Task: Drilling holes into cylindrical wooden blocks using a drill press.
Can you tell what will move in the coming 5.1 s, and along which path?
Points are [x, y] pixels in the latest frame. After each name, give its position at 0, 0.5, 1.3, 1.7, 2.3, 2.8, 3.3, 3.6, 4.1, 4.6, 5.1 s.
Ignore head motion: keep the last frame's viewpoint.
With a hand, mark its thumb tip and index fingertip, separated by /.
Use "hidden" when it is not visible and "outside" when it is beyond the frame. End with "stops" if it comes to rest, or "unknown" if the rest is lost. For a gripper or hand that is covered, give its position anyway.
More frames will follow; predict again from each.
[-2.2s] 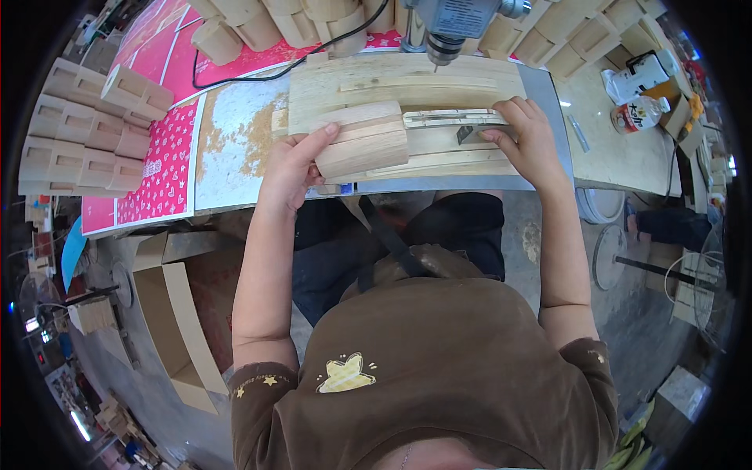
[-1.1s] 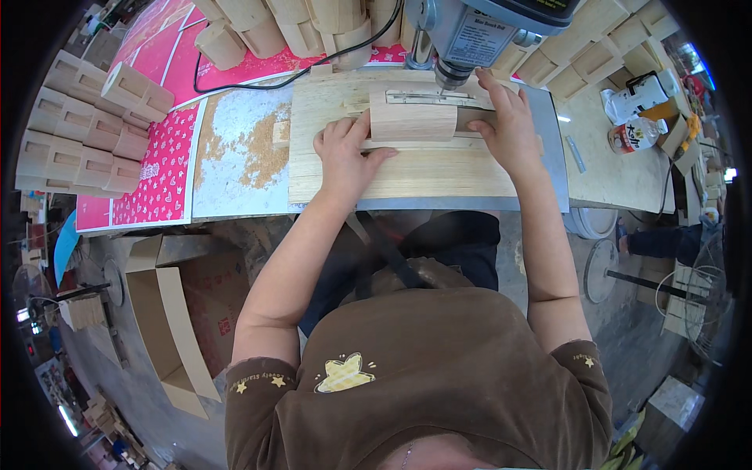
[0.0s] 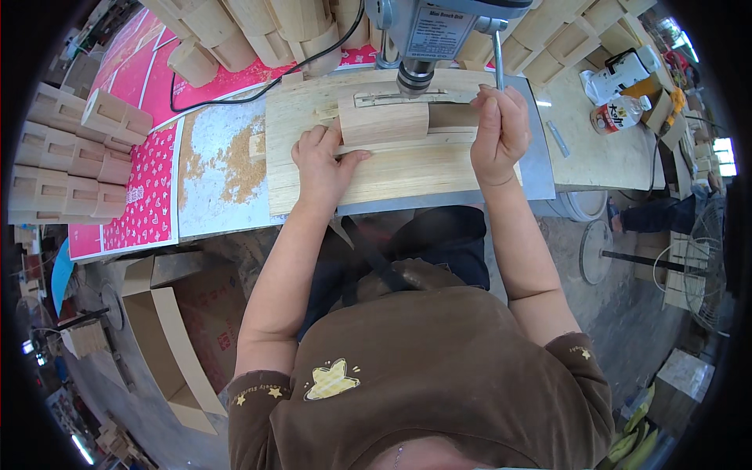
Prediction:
slotted cylindrical wooden block: [383, 117] [416, 112] [412, 113] [415, 113] [280, 146] [343, 163] [402, 116] [387, 111] [384, 113] [384, 113] [405, 112]
wooden jig with metal guide arm: [438, 119] [467, 118] [461, 118] [467, 118] [441, 140] [424, 157] [452, 121] [437, 114] [439, 116] [438, 117] [459, 116]
metal drill press feed lever: [498, 56] [492, 26] [509, 53] [493, 25] [495, 22] [495, 22] [495, 22] [495, 22] [491, 22] [498, 55] [493, 23]
left hand: [365, 157]/[346, 120] [391, 152]/[374, 113] [389, 153]/[373, 117] [397, 148]/[378, 117] [263, 160]/[258, 155] [313, 156]/[316, 173] [389, 170]/[357, 122] [369, 156]/[341, 117] [367, 155]/[346, 117] [366, 155]/[347, 117] [381, 152]/[363, 116]
right hand: [487, 97]/[482, 90] outside [525, 81]/[515, 74] outside [465, 135]/[475, 113] [449, 149]/[457, 123] [459, 125]/[459, 89] [451, 110]/[451, 74] outside [488, 97]/[480, 93] outside

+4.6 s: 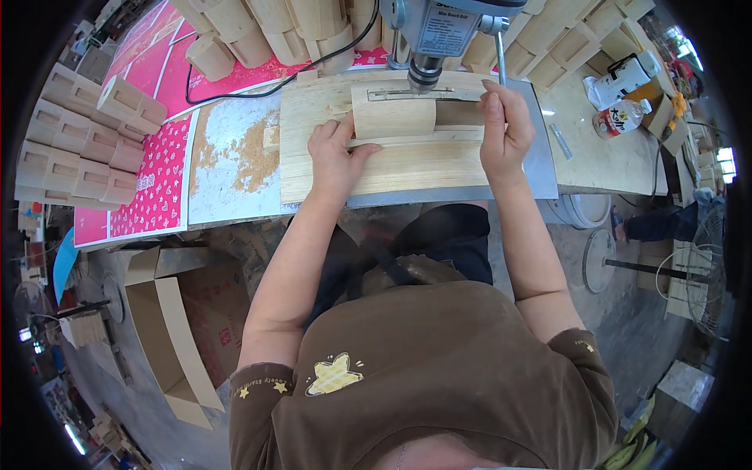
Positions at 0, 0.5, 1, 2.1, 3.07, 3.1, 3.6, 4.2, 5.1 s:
slotted cylindrical wooden block: [394, 112] [414, 111] [420, 112] [412, 115] [79, 100] [75, 98] [98, 82] stops
slotted cylindrical wooden block: [210, 56] [210, 56] [210, 56] [210, 56] [210, 56] [210, 56] [210, 56] [211, 54] [205, 131]
wooden jig with metal guide arm: [445, 116] [465, 115] [469, 116] [462, 120] [440, 177] [437, 176] [440, 186] [440, 180] [434, 195]
metal drill press feed lever: [501, 55] [497, 26] [508, 52] [493, 24] stops
left hand: [375, 151]/[358, 113] [390, 148]/[373, 113] [400, 147]/[381, 115] [388, 141]/[377, 122] [83, 106]/[71, 104] [80, 102]/[68, 100] [94, 85]/[85, 80] [233, 61]/[201, 69] [177, 123]/[197, 110]
right hand: [492, 94]/[485, 90] outside [515, 86]/[503, 79] [481, 111]/[485, 97] [489, 178]/[493, 166] [487, 178]/[491, 166] [488, 188]/[496, 176] [486, 186]/[494, 174] [485, 182]/[485, 173]

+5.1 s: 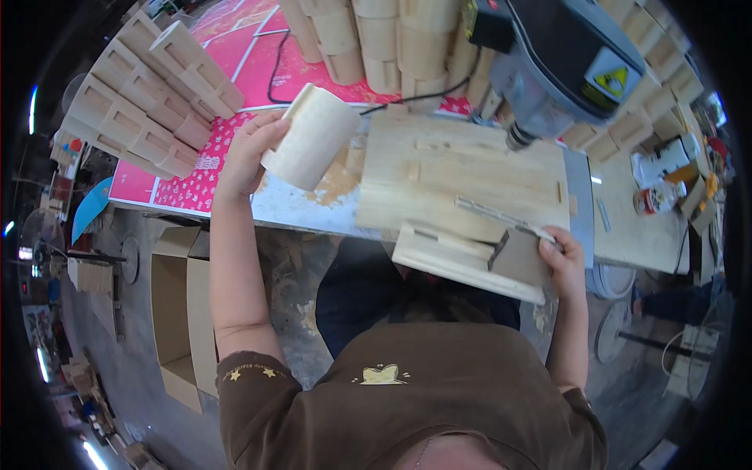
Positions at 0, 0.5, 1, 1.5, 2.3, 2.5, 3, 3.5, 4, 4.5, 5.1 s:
slotted cylindrical wooden block: [310, 137] [435, 218] [469, 221] [493, 182] [475, 165] [474, 166] [474, 166] [501, 171] [497, 171] [495, 171] [441, 174]
wooden jig with metal guide arm: [493, 249] [513, 224] [516, 233] [527, 196] [518, 178] [517, 178] [516, 179] [539, 184] [537, 183] [535, 183] [518, 192]
metal drill press feed lever: [585, 118] [585, 118] [585, 118] [585, 118] [585, 118] [588, 120] [580, 143] [587, 121] [584, 144] [590, 123] [583, 115]
left hand: [277, 118]/[297, 111] [422, 205]/[430, 178] [468, 205]/[473, 190] [461, 198]/[452, 184] [449, 195]/[440, 160] [451, 195]/[443, 160] [450, 195]/[441, 160] [474, 195]/[467, 164] [472, 197]/[465, 162] [474, 198]/[466, 165] [416, 193]/[406, 174]
right hand: [540, 246]/[541, 238] [561, 230]/[563, 214] [544, 236]/[545, 220] [545, 197]/[550, 184] [634, 76]/[633, 62] [626, 49]/[613, 54] [563, 171]/[562, 168] [619, 36]/[606, 45] [571, 174]/[565, 173] [630, 54]/[620, 55] [541, 191]/[549, 177]

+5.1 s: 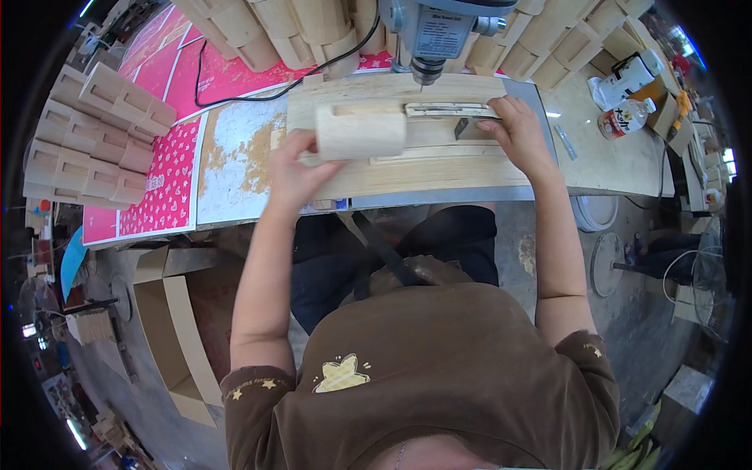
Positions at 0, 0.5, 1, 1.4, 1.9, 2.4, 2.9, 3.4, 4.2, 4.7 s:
slotted cylindrical wooden block: [361, 129] [342, 161] [416, 133] [404, 111] [403, 114] [401, 114] [433, 114] [427, 113] [425, 113] [319, 142]
wooden jig with metal guide arm: [456, 130] [438, 155] [465, 138] [452, 116] [454, 117] [453, 118] [482, 119] [477, 117] [474, 116] [453, 147]
metal drill press feed lever: [493, 23] [493, 23] [493, 23] [493, 23] [496, 28] [504, 56] [503, 30] [509, 55] [488, 29] [499, 27]
left hand: [342, 155]/[328, 140] [316, 143]/[316, 162] [403, 172]/[376, 133] [388, 153]/[364, 114] [384, 153]/[368, 117] [381, 153]/[365, 119] [400, 150]/[387, 117] [402, 149]/[390, 116] [409, 144]/[391, 120] [306, 156]/[294, 151]
right hand: [482, 124]/[488, 108] [466, 148]/[473, 128] [475, 137]/[474, 111] [464, 115]/[461, 81] outside [498, 95]/[489, 87] outside [509, 90]/[500, 97] outside [471, 142]/[484, 119]

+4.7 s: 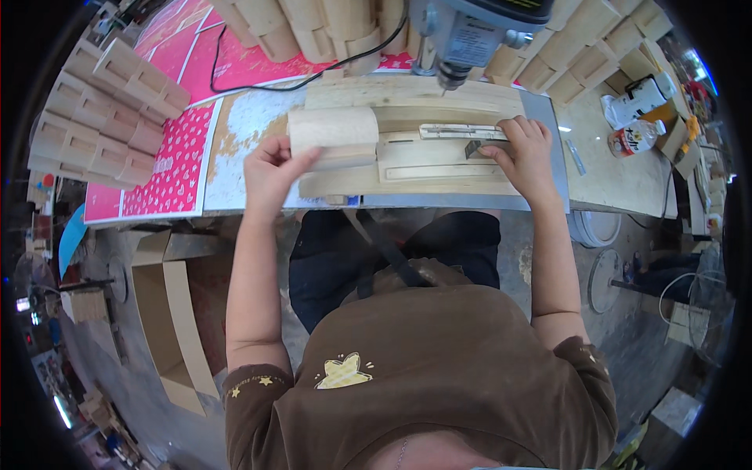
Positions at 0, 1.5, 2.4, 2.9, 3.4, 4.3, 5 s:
slotted cylindrical wooden block: [334, 137] [417, 114] [418, 113] [446, 115] [443, 116] [445, 115] [204, 152]
wooden jig with metal guide arm: [465, 152] [467, 121] [468, 123] [493, 124] [490, 125] [496, 127] [452, 176]
metal drill press feed lever: [519, 39] [519, 39] [523, 68] [518, 37] [527, 68] hidden hidden
left hand: [319, 150]/[307, 145] [393, 151]/[377, 114] [393, 151]/[380, 116] [416, 149]/[404, 114] [416, 151]/[405, 116] [425, 146]/[409, 120] [204, 157]/[190, 146]
right hand: [484, 148]/[498, 127] [527, 78]/[542, 50] [509, 107]/[508, 96] outside [531, 104]/[522, 101] [520, 70]/[519, 51] [497, 176]/[496, 156]

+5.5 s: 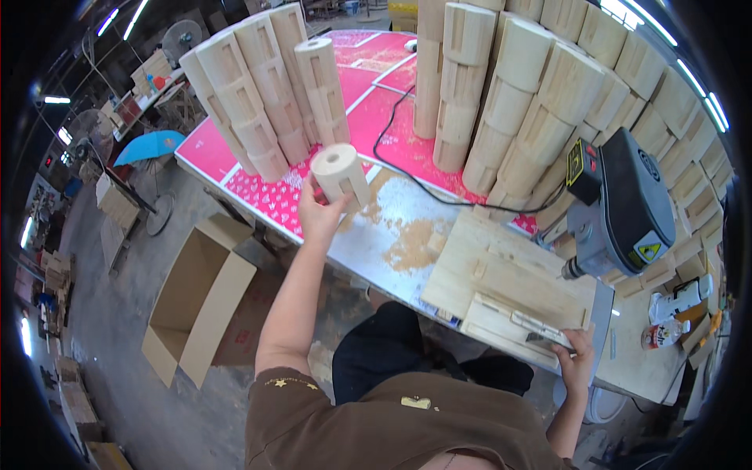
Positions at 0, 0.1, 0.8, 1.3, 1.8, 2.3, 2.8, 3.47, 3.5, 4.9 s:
slotted cylindrical wooden block: [341, 177] [320, 121] [303, 24] stops
slotted cylindrical wooden block: [469, 34] [469, 34] [469, 34] [468, 35] [481, 75] [490, 299] [522, 316] [527, 278] [526, 278] [541, 289]
wooden jig with metal guide arm: [526, 335] [526, 337] [527, 341] [524, 337] [525, 337] [534, 320] [543, 329] [556, 299] [554, 298] [569, 307]
left hand: [352, 191]/[317, 166] [338, 137]/[305, 116] [315, 27]/[281, 25] [481, 54]/[428, 19] [488, 108]/[434, 52] [461, 311]/[491, 270] [496, 328]/[527, 281] [495, 297]/[501, 268] [493, 297]/[499, 269] [510, 304]/[519, 278]
right hand: [555, 350]/[563, 337] [555, 352]/[563, 339] [550, 360]/[560, 345] [548, 356]/[560, 341] [550, 353]/[560, 338] [560, 327]/[567, 312] [555, 333]/[562, 316] [573, 297]/[583, 281] [581, 294]/[593, 279] [670, 194]/[663, 198]

